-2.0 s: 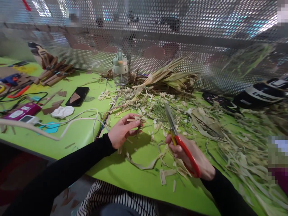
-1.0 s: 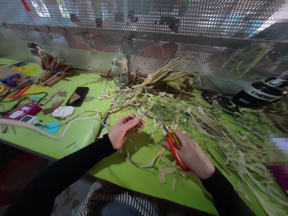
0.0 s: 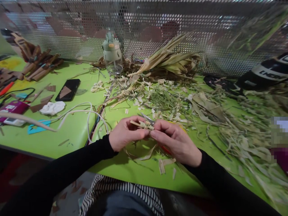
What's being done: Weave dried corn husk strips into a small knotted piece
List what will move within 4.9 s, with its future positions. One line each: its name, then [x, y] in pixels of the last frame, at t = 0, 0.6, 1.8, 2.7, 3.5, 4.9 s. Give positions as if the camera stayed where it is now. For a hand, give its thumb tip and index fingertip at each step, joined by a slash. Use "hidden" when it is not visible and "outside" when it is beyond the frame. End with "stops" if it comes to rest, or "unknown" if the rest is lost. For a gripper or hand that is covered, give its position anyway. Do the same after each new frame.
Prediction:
left hand: [151, 132]/[146, 126] [143, 116]/[144, 119] [148, 123]/[143, 122] [149, 121]/[147, 120] [146, 127]/[147, 124] [146, 129]/[146, 125]
right hand: [151, 130]/[159, 137] [153, 122]/[157, 130] [154, 124]/[152, 127] [158, 121]/[157, 120] [152, 127]/[152, 129] [150, 133]/[150, 130]

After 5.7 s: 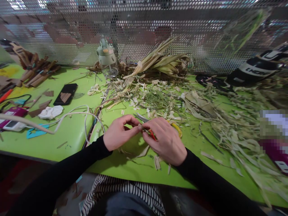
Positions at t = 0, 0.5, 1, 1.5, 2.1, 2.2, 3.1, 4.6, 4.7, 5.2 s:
small knotted corn husk piece: [141, 128] [143, 127] [144, 127] [144, 131] [148, 135] [148, 135] [144, 132] [142, 127] [142, 127] [146, 128]
left hand: [144, 127]/[139, 126] [143, 126]/[141, 125] [141, 128]/[143, 123] [141, 133]/[140, 132] [143, 139]/[146, 139] [143, 139]/[148, 139] [140, 134]/[142, 130] [138, 129]/[136, 127] [136, 129]/[136, 128] [141, 129]/[143, 122]
right hand: [144, 130]/[142, 130] [146, 129]/[146, 128] [145, 130]/[145, 128] [146, 132]/[146, 133] [150, 136]/[150, 133] [151, 136]/[152, 134] [150, 134]/[156, 137] [141, 132]/[145, 127] [141, 133]/[145, 129] [144, 131]/[147, 127]

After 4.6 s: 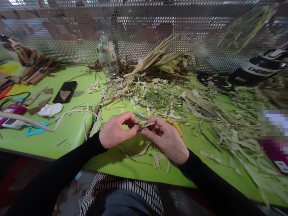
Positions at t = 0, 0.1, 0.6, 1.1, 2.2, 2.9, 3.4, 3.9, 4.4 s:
left hand: [138, 127]/[137, 126] [136, 128]/[136, 127] [142, 128]/[143, 121] [139, 128]/[136, 127] [142, 125]/[141, 119] [143, 124]/[139, 121] [142, 124]/[138, 123] [145, 125]/[140, 124] [145, 126]/[140, 125]
right hand: [142, 131]/[145, 126] [141, 132]/[145, 127] [144, 129]/[147, 125] [143, 130]/[143, 126] [143, 126]/[148, 121] [148, 124]/[148, 123] [146, 126]/[147, 125] [147, 129]/[147, 127] [147, 129]/[147, 129]

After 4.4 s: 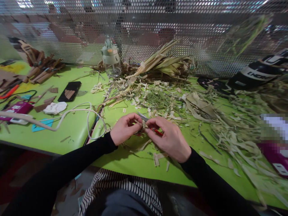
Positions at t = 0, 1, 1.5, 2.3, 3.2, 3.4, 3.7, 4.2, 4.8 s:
small knotted corn husk piece: [144, 125] [153, 137] [152, 139] [151, 134] [149, 133] [148, 135] [148, 134] [144, 131] [144, 129]
left hand: [146, 125]/[141, 124] [143, 142]/[151, 145] [139, 144]/[152, 149] [145, 135]/[149, 132] [141, 134]/[145, 131] [142, 138]/[147, 135] [141, 136]/[146, 133] [141, 132]/[141, 131] [140, 132]/[140, 131]
right hand: [148, 128]/[148, 128] [152, 138]/[154, 131] [158, 136]/[154, 138] [156, 132]/[156, 138] [152, 132]/[153, 135] [152, 134]/[152, 136] [153, 135]/[151, 137] [148, 131]/[148, 133] [147, 131]/[145, 132]

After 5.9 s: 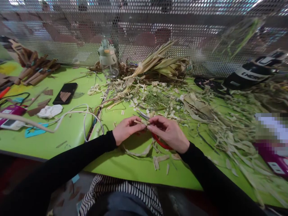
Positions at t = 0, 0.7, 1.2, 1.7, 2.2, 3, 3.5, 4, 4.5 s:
red and yellow handled scissors: [156, 125] [156, 125] [156, 125] [156, 125] [158, 126] [178, 132] [166, 138] stops
small knotted corn husk piece: [145, 124] [144, 134] [146, 132] [148, 124] [144, 120] [129, 107] [138, 109] [138, 110] [140, 111]
left hand: [147, 125]/[143, 125] [141, 134]/[140, 133] [144, 133]/[142, 132] [149, 127]/[145, 122] [145, 117]/[141, 118] [133, 106]/[130, 106] [136, 110]/[132, 107] [138, 113]/[136, 107] [139, 114]/[137, 109]
right hand: [147, 127]/[147, 124] [146, 132]/[147, 134] [148, 132]/[148, 132] [150, 123]/[149, 120] [167, 138]/[166, 135] [178, 138]/[167, 132] [174, 145]/[151, 139] [172, 148]/[151, 140] [164, 142]/[155, 144]

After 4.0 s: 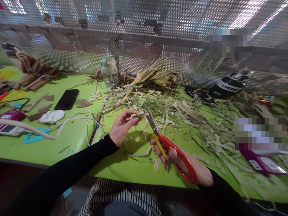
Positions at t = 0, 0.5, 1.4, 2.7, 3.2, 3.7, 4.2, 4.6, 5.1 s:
red and yellow handled scissors: [163, 140] [163, 140] [165, 144] [188, 161] [183, 167] [188, 155] [191, 145] [179, 148] [164, 153]
small knotted corn husk piece: [140, 115] [141, 116] [142, 118] [144, 154] [144, 161] [144, 160] [146, 133] [141, 120] [140, 123]
left hand: [139, 118]/[137, 113] [140, 119]/[138, 115] [141, 121]/[139, 117] [142, 155]/[144, 157] [140, 164]/[143, 163] [140, 162]/[142, 161] [146, 137]/[146, 133] [142, 121]/[138, 119] [142, 124]/[140, 119]
right hand: [170, 148]/[151, 143] [163, 143]/[154, 146] [171, 154]/[155, 150] [194, 190]/[179, 165] [198, 200]/[170, 168] unknown

